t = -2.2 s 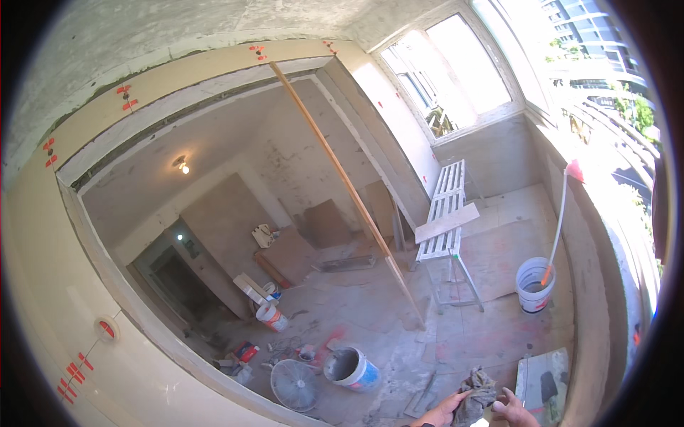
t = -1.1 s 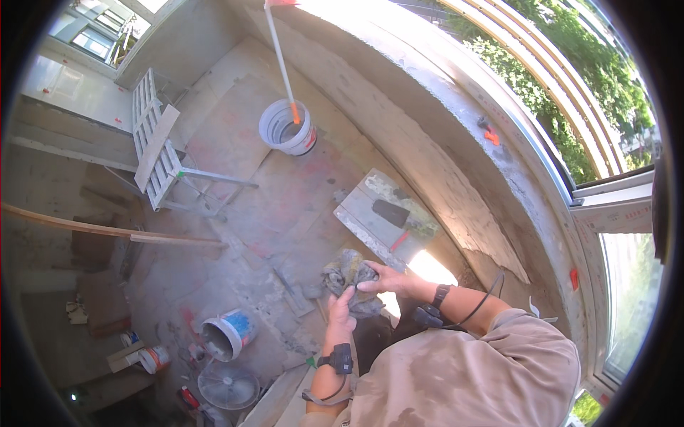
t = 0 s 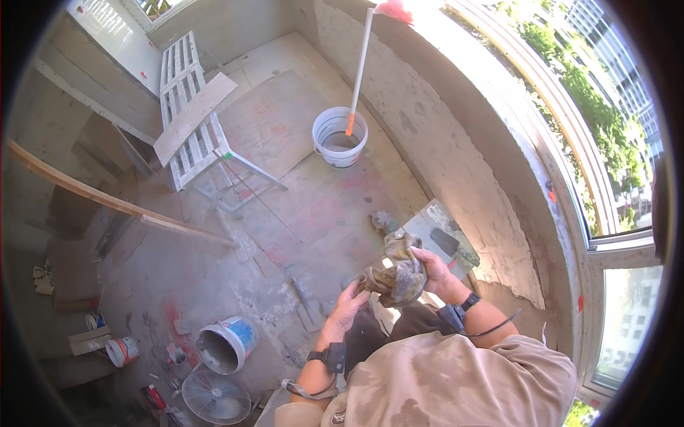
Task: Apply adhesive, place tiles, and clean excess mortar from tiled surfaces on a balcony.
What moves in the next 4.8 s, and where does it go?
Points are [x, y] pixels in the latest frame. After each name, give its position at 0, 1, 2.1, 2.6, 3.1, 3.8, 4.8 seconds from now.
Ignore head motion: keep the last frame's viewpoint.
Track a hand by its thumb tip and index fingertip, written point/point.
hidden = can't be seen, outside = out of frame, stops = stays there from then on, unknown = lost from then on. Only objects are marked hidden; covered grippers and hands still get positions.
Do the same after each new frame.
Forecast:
dirty gray-brown rag: [398, 273] [404, 173] [296, 107] [255, 100] [302, 17] [284, 113] [291, 74]
rectangular tile with ribbed back: [196, 117] [196, 117] [196, 117] [206, 119] [256, 36] [268, 126] [282, 113]
thin metal trim strip: [252, 191] [252, 191] [241, 210] [262, 243] [267, 251] hidden [262, 235]
left hand: [367, 290]/[367, 278] [262, 200]/[254, 206] [228, 198]/[231, 203] [245, 234]/[249, 238] [242, 244]/[247, 245] [294, 291]/[294, 294] [244, 230]/[247, 232]
right hand: [415, 246]/[403, 249] [425, 141]/[405, 147] [291, 75]/[286, 90] [241, 97]/[243, 104] [292, 12]/[292, 19] [276, 107]/[282, 109] [281, 46]/[283, 53]

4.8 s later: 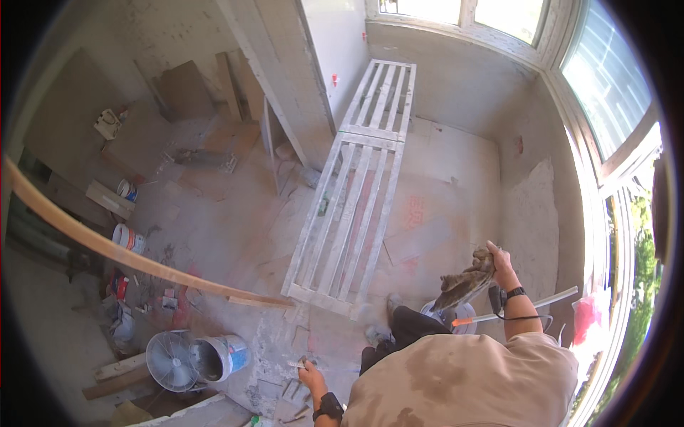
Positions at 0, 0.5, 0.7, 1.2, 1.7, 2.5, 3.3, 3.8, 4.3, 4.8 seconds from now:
dirty gray-brown rag: [466, 282] [446, 229] [430, 204] [420, 152] [410, 135] [416, 135] [408, 130] [392, 160] [416, 183] [440, 183]
white slatted work platform: [360, 171] [360, 171] [360, 171] [360, 171] [372, 173] [383, 182] [376, 184] [361, 199] [363, 204] [357, 203]
thin metal trim strip: [315, 367] [331, 382] [324, 370] [309, 340] [294, 307] [294, 288] [294, 298] [295, 327] [306, 338] [286, 332]
left hand: [305, 359]/[306, 356] [298, 344]/[300, 345] [307, 326]/[309, 328] [329, 280]/[326, 283] [336, 268]/[324, 263] [317, 265]/[311, 263] [313, 269]/[302, 265] [306, 293]/[294, 290] [315, 301]/[304, 297] [264, 314]/[256, 314]
right hand: [487, 239]/[481, 247] [462, 188]/[452, 199] [441, 167]/[433, 177] [416, 123]/[418, 136] [405, 122]/[407, 129] [411, 124]/[412, 129] [403, 118]/[403, 122] [387, 146]/[387, 150] [401, 152]/[404, 161] [443, 154]/[437, 162]

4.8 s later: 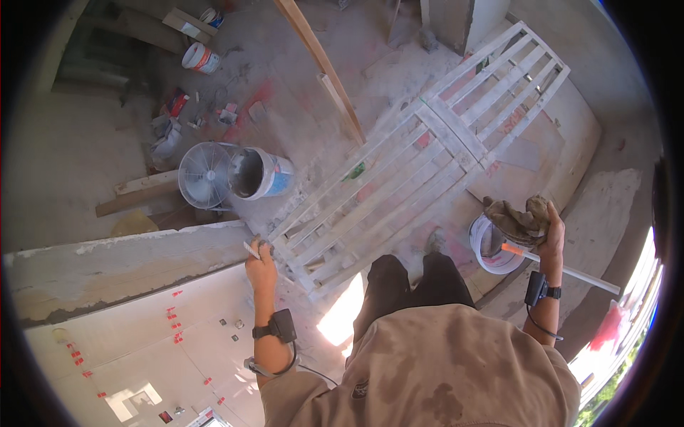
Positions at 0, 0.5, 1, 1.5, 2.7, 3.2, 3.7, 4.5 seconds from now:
dirty gray-brown rag: [518, 222] [484, 307] [368, 388] [391, 424] [430, 320] outside outside hidden
thin metal trim strip: [273, 269] [261, 279] [276, 291] [281, 289] hidden hidden hidden hidden
left hand: [263, 243]/[259, 234] [250, 254]/[252, 255] [280, 268]/[275, 263] [291, 267]/[285, 260] [284, 257]/[289, 246] [270, 192]/[280, 185] [303, 127]/[334, 118] unknown
right hand: [549, 199]/[537, 198] [529, 319]/[521, 298] outside/[420, 418] outside [493, 339]/[480, 309] unknown

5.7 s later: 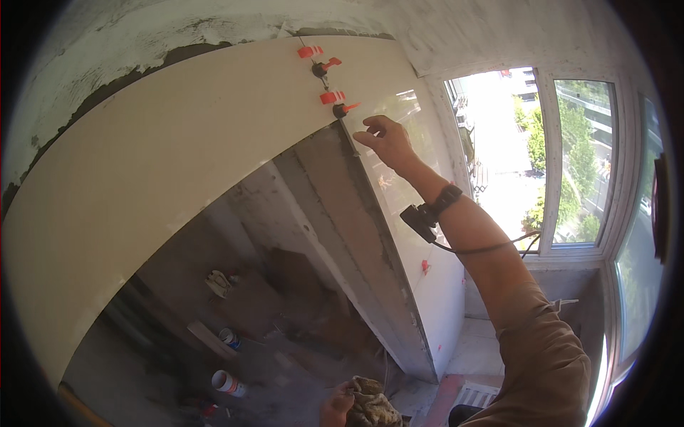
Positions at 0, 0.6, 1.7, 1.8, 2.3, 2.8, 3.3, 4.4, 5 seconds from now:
dirty gray-brown rag: [370, 405] [343, 211] [368, 194] [370, 196] [367, 198] [365, 235] [365, 253] [347, 162] [342, 160]
black and orange screw tile leveler: [342, 110] [343, 114] [356, 101] [356, 100] [349, 109] [344, 112] [341, 111] hidden [344, 89]
left hand: [354, 392]/[352, 387] [342, 140]/[322, 142] [335, 123]/[334, 124] [336, 122]/[334, 123] [338, 126]/[326, 122] [330, 159]/[317, 159] [336, 189]/[325, 188] [320, 66]/[297, 80] [321, 71]/[302, 78]
right hand: [355, 136]/[364, 123] [334, 127]/[338, 114] [343, 116]/[336, 103] [344, 115]/[337, 102] [335, 121]/[334, 115] [328, 120]/[334, 118] [342, 112]/[346, 109] [313, 80]/[310, 77] [316, 77]/[299, 68]

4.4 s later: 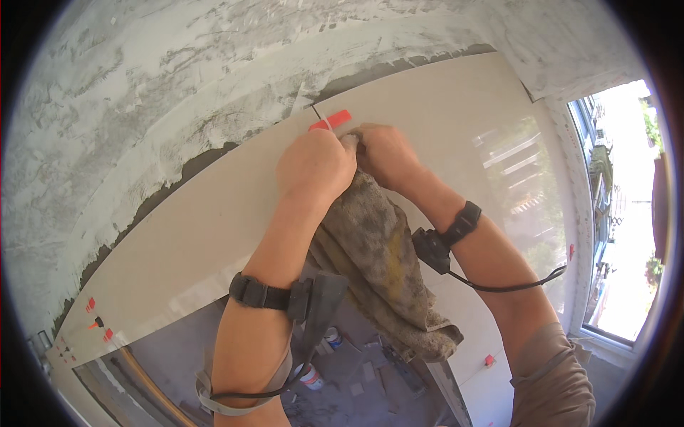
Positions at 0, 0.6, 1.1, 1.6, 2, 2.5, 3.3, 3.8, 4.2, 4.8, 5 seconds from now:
dirty gray-brown rag: [379, 262] [370, 261] [373, 347] [375, 388] [369, 406] [353, 409] [353, 407] [348, 413] [351, 415] [311, 374] [290, 277]
black and orange screw tile leveler: hidden [381, 168] [373, 174] [409, 199] [396, 157] [398, 162] [401, 169] [399, 178] [396, 165] [454, 174] [477, 272]
black and orange screw tile leveler: hidden hidden [339, 150] [357, 161] [342, 132] [341, 139] [354, 159] [353, 165] [354, 157] [421, 136] [463, 229]
left hand: [349, 138]/[327, 157] [348, 146]/[333, 154] [350, 263]/[341, 254] [367, 325]/[366, 327] [354, 359]/[356, 362] [344, 381]/[347, 383] [339, 359]/[344, 360] [336, 377]/[340, 377] [336, 382]/[340, 382] [285, 323]/[271, 312] [256, 187]/[221, 176]
right hand: [356, 148]/[356, 142] [359, 144]/[333, 137] [339, 135]/[345, 134] [373, 158]/[377, 151] [360, 118]/[362, 116] [356, 123]/[363, 118] [364, 139]/[370, 139] [358, 143]/[364, 138] [353, 135]/[363, 132] [433, 124]/[434, 131] [476, 221]/[473, 224]

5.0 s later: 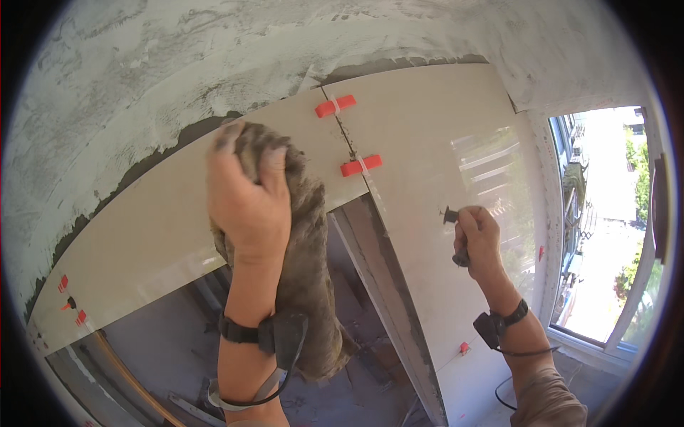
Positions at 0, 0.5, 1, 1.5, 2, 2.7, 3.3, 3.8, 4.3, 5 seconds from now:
dirty gray-brown rag: [299, 246] [334, 230] [356, 244] [353, 240] [348, 258] [364, 242] [341, 248] [321, 413] outside [99, 365]
black and orange screw tile leveler: [462, 257] [490, 337] [475, 357] [479, 370] [477, 364] [465, 373] [468, 375] [410, 412] outside hidden
black and orange screw tile leveler: [451, 216] [493, 309] [477, 334] [482, 348] [479, 341] [466, 352] [468, 355] [413, 397] outside hidden
left hand: [271, 152]/[237, 136] [342, 137]/[339, 126] [345, 141]/[345, 124] [346, 144]/[349, 132] [339, 137]/[346, 127] [331, 118]/[333, 113] [337, 153]/[341, 146] [303, 379]/[299, 373] outside [68, 299]/[77, 312]
right hand: [462, 210]/[459, 213] [501, 305]/[497, 309] [484, 330]/[481, 333] [489, 343]/[486, 347] [488, 336]/[485, 340] [475, 347]/[472, 351] [473, 350]/[471, 353] [439, 384]/[431, 388] [340, 414]/[339, 420] [84, 288]/[84, 279]

